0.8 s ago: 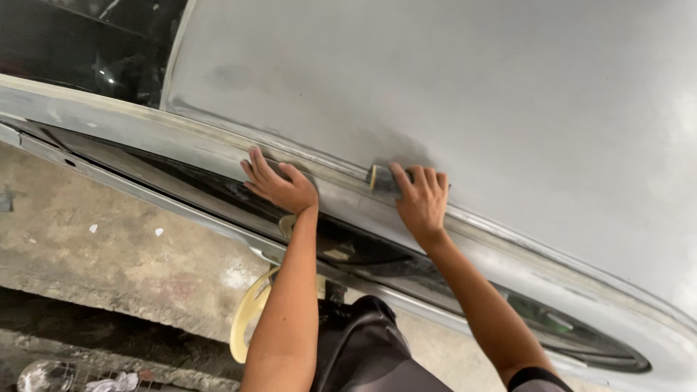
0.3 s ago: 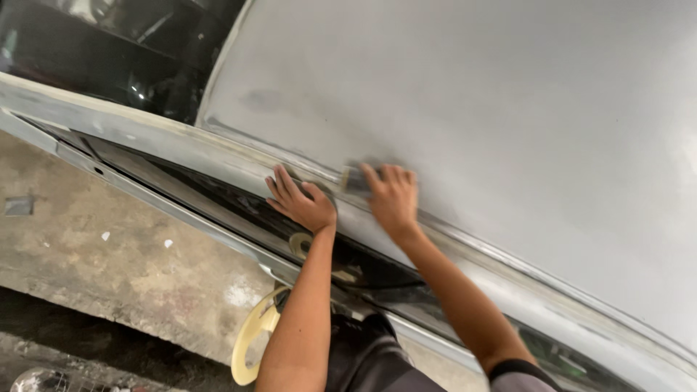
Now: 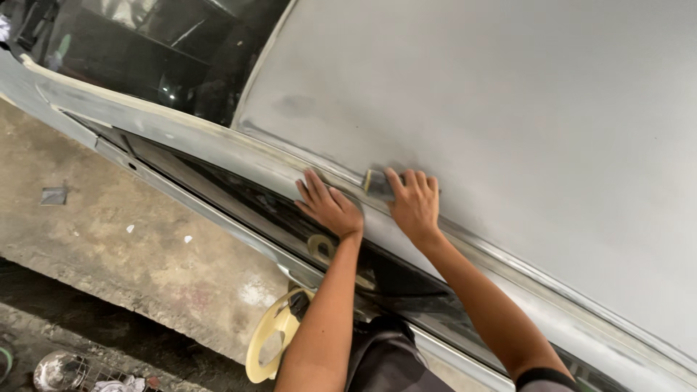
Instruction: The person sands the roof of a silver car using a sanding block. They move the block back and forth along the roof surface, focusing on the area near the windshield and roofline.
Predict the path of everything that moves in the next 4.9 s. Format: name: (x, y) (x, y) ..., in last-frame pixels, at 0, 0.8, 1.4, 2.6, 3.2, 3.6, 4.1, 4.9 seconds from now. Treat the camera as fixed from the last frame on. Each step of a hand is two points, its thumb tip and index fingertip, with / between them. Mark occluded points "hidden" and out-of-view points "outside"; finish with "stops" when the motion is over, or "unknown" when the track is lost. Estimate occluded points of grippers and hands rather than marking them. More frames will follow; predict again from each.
gray sandpaper-wrapped sanding block: (395, 185) (359, 159) (328, 155) (295, 143) (277, 130) (284, 136) (277, 131) (280, 131)
left hand: (331, 186)/(310, 170) (311, 167)/(284, 154) (270, 155)/(250, 142) (269, 160)/(254, 149) (266, 159)/(253, 147) stops
right hand: (378, 193)/(375, 162) (348, 170)/(346, 141) (323, 164)/(317, 137) (288, 150)/(281, 125) (277, 144)/(273, 123) (281, 148)/(276, 127) (271, 144)/(270, 125) (271, 142)/(277, 120)

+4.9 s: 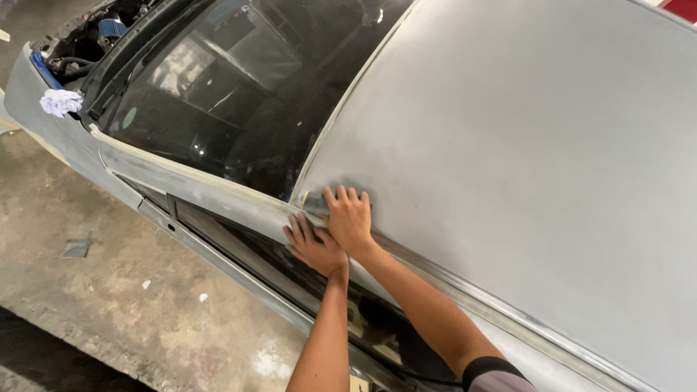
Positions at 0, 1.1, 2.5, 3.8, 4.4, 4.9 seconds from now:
gray sandpaper-wrapped sanding block: (330, 204) (327, 201) (319, 199) (317, 198) (329, 204) (328, 204)

